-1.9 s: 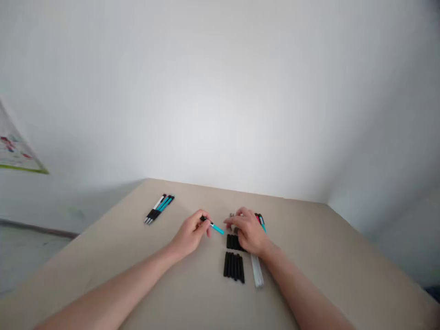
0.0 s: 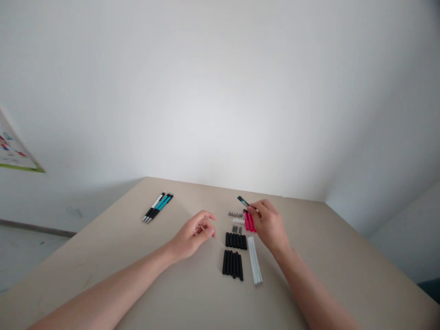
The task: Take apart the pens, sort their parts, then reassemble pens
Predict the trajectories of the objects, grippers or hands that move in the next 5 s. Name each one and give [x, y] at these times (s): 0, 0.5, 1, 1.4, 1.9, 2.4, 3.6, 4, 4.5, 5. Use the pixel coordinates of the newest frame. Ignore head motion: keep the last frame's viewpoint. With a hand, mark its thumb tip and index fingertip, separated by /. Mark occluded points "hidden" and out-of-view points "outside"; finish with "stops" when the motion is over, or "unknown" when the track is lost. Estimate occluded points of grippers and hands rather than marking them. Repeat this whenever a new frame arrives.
teal pen barrel with black clip: [247, 204] [268, 217] [266, 219] [265, 219] [266, 224] stops
teal click pen: [162, 206] [162, 206] [162, 206] [162, 206] [167, 201] [171, 202] [199, 214] [208, 219] stops
black rubber pen grip: [154, 214] [154, 214] [154, 214] [154, 214] hidden hidden [203, 227] [217, 229] [228, 225] [224, 223]
left hand: [215, 227]/[216, 222] [213, 226]/[213, 223] [209, 219]/[212, 220] [208, 219]/[209, 220] [185, 217]/[181, 205] [182, 216]/[177, 202] [199, 207]/[197, 209] [204, 215]/[201, 212] [202, 209]/[197, 222] [200, 209]/[200, 210]
right hand: [251, 207]/[247, 209] [271, 220]/[270, 219] [269, 221]/[268, 223] [270, 221]/[268, 224] [271, 215]/[269, 219] [273, 211]/[271, 216] [232, 224]/[230, 231] [220, 232]/[218, 249] [231, 220]/[237, 240] [230, 224]/[233, 236]

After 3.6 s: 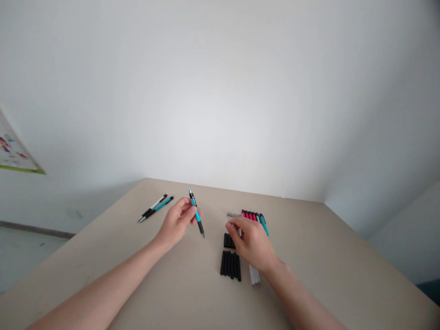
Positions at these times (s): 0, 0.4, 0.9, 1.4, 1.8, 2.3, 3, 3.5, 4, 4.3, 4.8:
teal click pen: [197, 214] [205, 219] [212, 219] [209, 220] [207, 234] [209, 236] [203, 237] [205, 238] [200, 240] [200, 237] [199, 235]
silver pen tip cone: [203, 237] hidden hidden hidden hidden hidden [218, 235] [220, 236] [242, 212] stops
black rubber pen grip: [201, 227] [213, 229] [225, 225] [221, 223] [216, 234] [216, 236] [211, 235] hidden hidden hidden hidden
left hand: [197, 208]/[196, 210] [202, 215]/[199, 213] [200, 210]/[196, 223] [199, 210]/[198, 210] [212, 235]/[211, 244] [212, 237]/[216, 240] [214, 236]/[216, 240] [212, 237]/[216, 242] [213, 236]/[214, 243] [210, 233]/[211, 241] [209, 231]/[209, 239]
right hand: [230, 225]/[229, 231] [218, 232]/[216, 249] [229, 221]/[235, 240] [228, 225]/[231, 237] [222, 227]/[231, 248] [220, 228]/[229, 249] [223, 235]/[221, 240] [222, 236]/[220, 240] [246, 212]/[241, 214] [248, 212]/[245, 212] [246, 211]/[240, 210]

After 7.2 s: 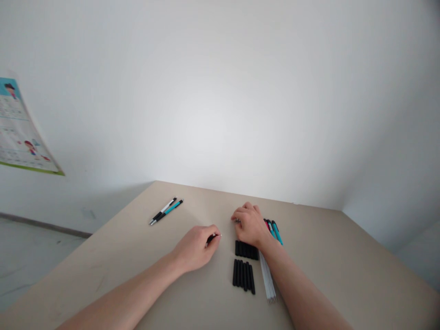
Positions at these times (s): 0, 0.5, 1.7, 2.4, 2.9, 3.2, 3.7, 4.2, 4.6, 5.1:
teal click pen: [210, 239] [217, 263] [210, 243] [211, 243] [210, 245] [211, 248] [213, 248] [216, 251] stops
black rubber pen grip: hidden [225, 262] [250, 239] [232, 245] [233, 243] [232, 242] [233, 246] [235, 246] [235, 245] [236, 248]
black plastic pen tube: hidden hidden [217, 241] [218, 240] [217, 244] [218, 248] [220, 247] [223, 251] stops
left hand: [219, 237]/[219, 244] [233, 268]/[224, 273] [224, 247]/[214, 256] [227, 241]/[228, 247] [228, 248]/[228, 244] [229, 253]/[230, 241] [211, 252]/[232, 245] [209, 254]/[231, 250] [211, 255]/[233, 250] [211, 255]/[233, 253]
right hand: [240, 225]/[233, 222] [232, 252]/[240, 270] [247, 239]/[245, 243] [233, 255]/[229, 240] [239, 246]/[233, 238] [238, 243]/[236, 241] [235, 253]/[235, 241] [235, 252]/[236, 241] [236, 250]/[235, 241] [238, 265]/[233, 227]

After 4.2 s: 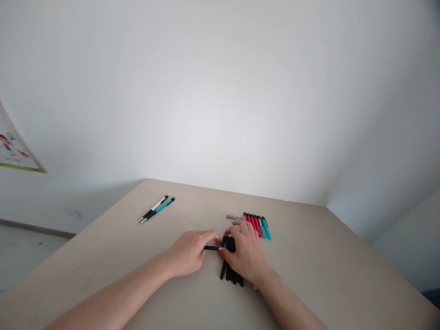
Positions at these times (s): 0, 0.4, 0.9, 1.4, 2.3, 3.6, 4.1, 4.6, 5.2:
black plastic pen tube: [212, 247] [213, 250] [213, 248] [214, 246] [218, 243] [221, 244] [224, 237] [226, 237] [231, 230]
left hand: [199, 251]/[221, 246] [201, 252]/[222, 246] [201, 251]/[222, 249] [208, 249]/[217, 238] [217, 242]/[215, 257] [217, 248]/[216, 254] [217, 240]/[216, 250] [218, 241]/[214, 253] [215, 240]/[219, 250]
right hand: [224, 248]/[226, 238] [226, 246]/[225, 237] [227, 260]/[223, 224] [222, 255]/[220, 240] [225, 239]/[228, 250] [228, 238]/[223, 240] [232, 238]/[226, 238] [234, 237]/[229, 238] [236, 234]/[234, 231]

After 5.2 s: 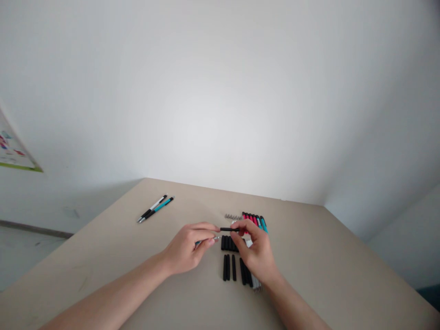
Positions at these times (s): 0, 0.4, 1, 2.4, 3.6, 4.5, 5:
teal click pen: [199, 243] [199, 244] [198, 240] [200, 261] [202, 266] [200, 244] [198, 235]
black plastic pen tube: [230, 229] [228, 226] [224, 232] [222, 274] [230, 271] stops
small metal spring: [217, 237] [218, 238] [215, 233] [218, 272] [220, 273] [241, 223] [242, 223]
white ink refill: hidden hidden hidden hidden hidden [214, 242] [211, 230]
left hand: [214, 239]/[218, 249] [214, 241]/[225, 241] [214, 236]/[218, 244] [213, 274]/[220, 281] [215, 275]/[230, 278] [214, 243]/[213, 254] [211, 231]/[208, 242]
right hand: [235, 233]/[233, 229] [233, 230]/[230, 227] [231, 235]/[228, 234] [235, 267]/[223, 277] [248, 238]/[234, 232] [246, 221]/[243, 231] [248, 224]/[242, 223]

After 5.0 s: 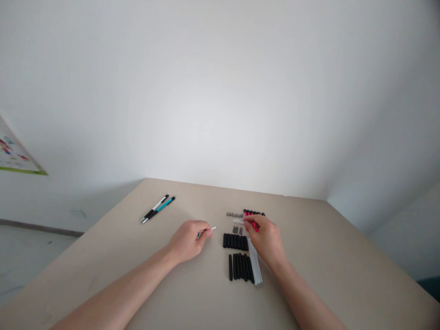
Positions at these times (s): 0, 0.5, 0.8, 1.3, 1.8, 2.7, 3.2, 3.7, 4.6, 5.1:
teal click pen: [199, 235] [201, 231] [201, 231] [192, 235] [203, 233] [202, 232] [206, 237] [203, 234] [204, 234] [214, 248]
small metal spring: [243, 221] [239, 224] [236, 228] [235, 228] [234, 228] hidden hidden [233, 227] stops
white ink refill: [212, 229] [212, 227] [214, 227] [212, 219] [216, 230] [224, 227] [224, 234] [258, 225] [260, 264] hidden
left hand: [212, 230]/[209, 240] [212, 226]/[208, 236] [212, 227]/[208, 237] [208, 222]/[208, 230] [215, 231]/[210, 243] [213, 228]/[210, 241] [218, 234]/[216, 246] [216, 230]/[216, 240] [216, 231]/[216, 242] [215, 266]/[229, 220]
right hand: [249, 222]/[243, 221] [247, 224]/[241, 227] [245, 226]/[237, 231] [247, 225]/[238, 229] [245, 225]/[237, 229] [237, 226]/[236, 233] [230, 233]/[227, 237] [261, 229]/[262, 237] [265, 248]/[264, 255] [222, 255]/[216, 247]

